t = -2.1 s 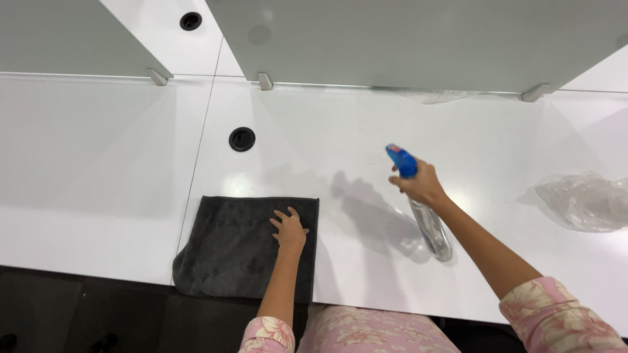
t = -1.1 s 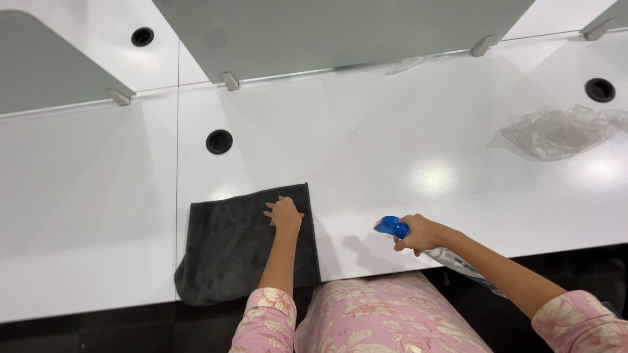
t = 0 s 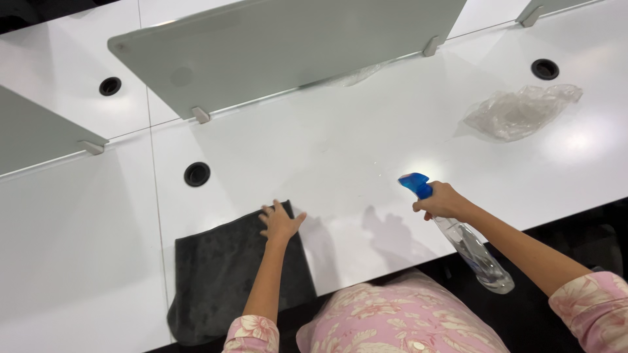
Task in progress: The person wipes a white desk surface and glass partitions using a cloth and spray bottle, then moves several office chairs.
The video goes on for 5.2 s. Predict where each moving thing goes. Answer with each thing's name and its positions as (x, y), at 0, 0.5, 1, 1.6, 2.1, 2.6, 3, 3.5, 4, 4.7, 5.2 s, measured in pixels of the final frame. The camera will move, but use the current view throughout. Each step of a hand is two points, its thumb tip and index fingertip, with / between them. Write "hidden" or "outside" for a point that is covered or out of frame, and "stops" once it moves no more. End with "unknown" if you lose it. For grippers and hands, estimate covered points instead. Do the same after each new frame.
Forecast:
clear spray bottle with blue trigger: (456, 233) (428, 159) (345, 115) (233, 122) (207, 126) (205, 131) (206, 126) stops
crumpled clear plastic bag: (518, 112) (518, 112) (518, 112) (518, 112) (518, 112) (518, 112) (518, 112) (518, 112) (518, 112) (566, 96) (604, 93)
piece of clear bubble wrap: (361, 76) (361, 76) (361, 76) (361, 76) (376, 58) outside (374, 54) outside hidden hidden hidden
left hand: (307, 218)/(273, 202) (430, 188)/(404, 156) (356, 128)/(333, 111) (247, 114)/(225, 117) (218, 117)/(207, 125) (216, 123)/(196, 128) (290, 111)/(258, 108) (323, 90)/(317, 81) (322, 108)/(313, 99) (347, 131)/(339, 122) (346, 151)/(333, 146)
right hand: (416, 210)/(423, 206) (398, 146)/(397, 134) (340, 100)/(337, 88) (320, 108)/(314, 86) (358, 82)/(356, 67) (357, 70)/(359, 61) (374, 76)/(372, 63) (378, 61)/(385, 51) (399, 81)/(394, 69) (514, 137)/(510, 119) (542, 113)/(534, 99)

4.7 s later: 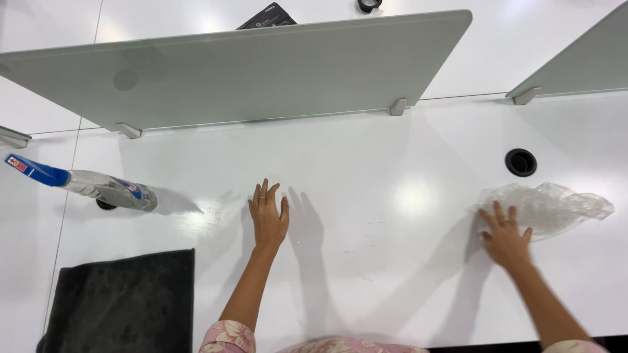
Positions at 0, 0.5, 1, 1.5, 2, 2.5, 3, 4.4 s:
clear spray bottle with blue trigger: (100, 187) (100, 187) (100, 187) (100, 187) (120, 175) (140, 172) (290, 197) (459, 187)
dark grey cloth: (123, 309) (123, 309) (123, 309) (123, 309) (123, 309) (123, 309) (123, 309) (125, 282)
crumpled clear plastic bag: (542, 210) (580, 231) stops
left hand: (284, 200)/(278, 186) (272, 229)/(261, 218) (205, 264)/(192, 251) (71, 155)/outside (106, 136)/(90, 129) (127, 154)/(131, 126) (255, 187)/(286, 168) (205, 232)/(196, 216)
right hand: (480, 230)/(480, 208) (511, 220)/(506, 202) (327, 245)/(320, 220) (208, 225)/(197, 189) (209, 200)/(209, 159) (214, 202)/(222, 154) (271, 216)/(280, 179) (399, 217)/(437, 198)

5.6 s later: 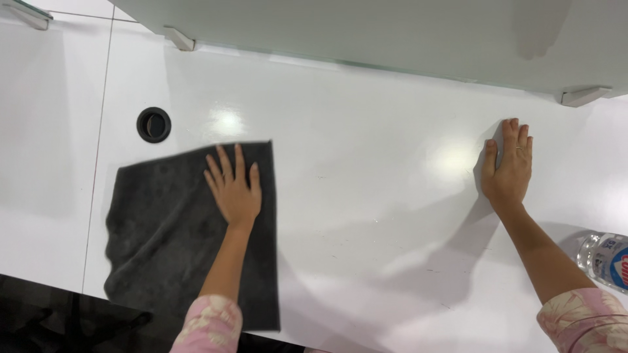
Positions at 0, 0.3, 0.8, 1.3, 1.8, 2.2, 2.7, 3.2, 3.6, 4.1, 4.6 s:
dark grey cloth: (193, 235) (222, 193) (221, 166) (253, 157) (346, 156) (343, 160) (323, 160) (277, 154) (250, 154) (289, 159) (343, 186)
left hand: (254, 166)/(237, 146) (289, 107)/(270, 86) (288, 63)/(268, 47) (341, 93)/(322, 72) (447, 112)/(433, 85) (443, 96)/(430, 68) (401, 88)/(389, 65) (298, 97)/(292, 66) (262, 81)/(248, 55) (373, 115)/(356, 88) (447, 141)/(435, 112)
right hand: (494, 139)/(507, 120) (495, 139)/(509, 119) (494, 133)/(504, 114) (487, 131)/(499, 111) (492, 134)/(489, 114) (495, 135)/(490, 115) (497, 135)/(494, 117) (499, 140)/(498, 120) (499, 141)/(498, 120) (498, 138)/(498, 116) (490, 138)/(491, 117)

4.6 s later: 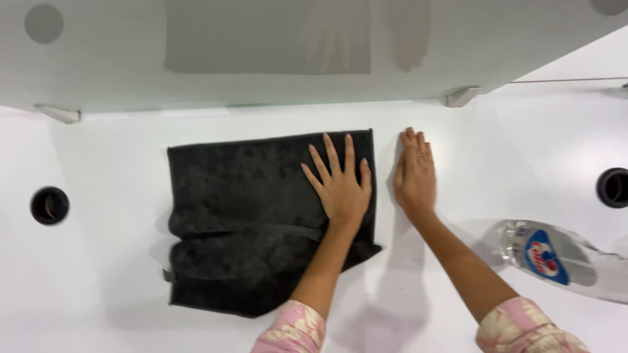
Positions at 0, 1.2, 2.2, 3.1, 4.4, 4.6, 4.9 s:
dark grey cloth: (270, 222) (281, 207) (231, 238) (125, 252) (284, 277) (298, 276) (289, 280)
left hand: (365, 163)/(348, 137) (376, 169)/(357, 144) (278, 227)/(258, 201) (156, 229)/(129, 216) (380, 246)/(357, 221) (396, 248)/(374, 222) (387, 251)/(367, 224)
right hand: (407, 155)/(405, 134) (408, 153)/(402, 132) (423, 211)/(414, 192) (427, 207)/(418, 192) (428, 210)/(418, 195) (430, 211)/(419, 198) (420, 217)/(410, 198)

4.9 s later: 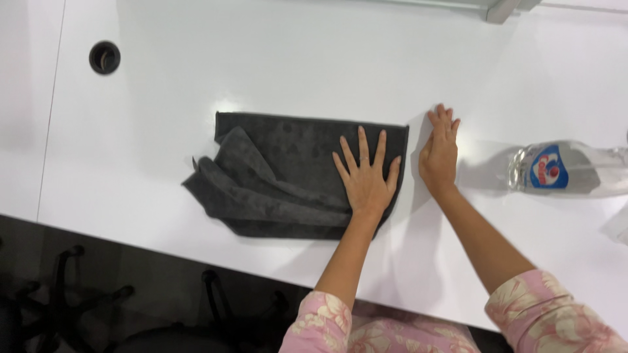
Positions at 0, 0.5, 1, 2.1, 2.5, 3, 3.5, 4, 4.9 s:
dark grey cloth: (302, 176) (275, 184) (256, 177) (135, 176) (149, 186) (217, 209) (280, 209) (282, 207) (316, 167)
left hand: (399, 159)/(383, 132) (370, 197)/(358, 170) (328, 184)/(316, 155) (180, 176)/(165, 149) (209, 193)/(192, 170) (304, 214)/(293, 187) (372, 214)/(367, 186) (291, 200)/(271, 175) (329, 125)/(308, 100)
right hand: (437, 132)/(430, 112) (399, 188)/(392, 172) (403, 207)/(402, 192) (401, 202)/(401, 190) (400, 207)/(397, 193) (404, 214)/(397, 200) (405, 226)/(401, 211) (313, 220)/(333, 192) (348, 139)/(366, 113)

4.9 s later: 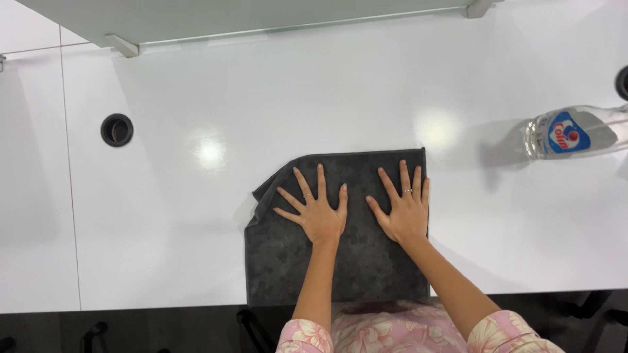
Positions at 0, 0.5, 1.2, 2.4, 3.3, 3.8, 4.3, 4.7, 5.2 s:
clear spray bottle with blue trigger: (587, 130) (587, 130) (587, 130) (587, 130) (559, 81) (499, 127) (496, 119) (491, 138) (477, 140)
dark grey cloth: (339, 230) (339, 176) (329, 116) (313, 107) (287, 125) stops
left hand: (345, 188)/(319, 166) (340, 115)/(313, 94) (330, 44)/(302, 24) (373, 112)/(340, 83) (357, 205)/(329, 155) (372, 193)/(356, 130) (371, 195)/(352, 133) (372, 195)/(351, 134) (360, 155)/(338, 122)
right hand: (368, 199)/(381, 170) (363, 122)/(374, 92) (355, 48)/(367, 20) (496, 124)/(495, 118) outside (550, 119)/(553, 104) (575, 109)/(600, 101) (527, 157)/(585, 117) (524, 163)/(530, 124)

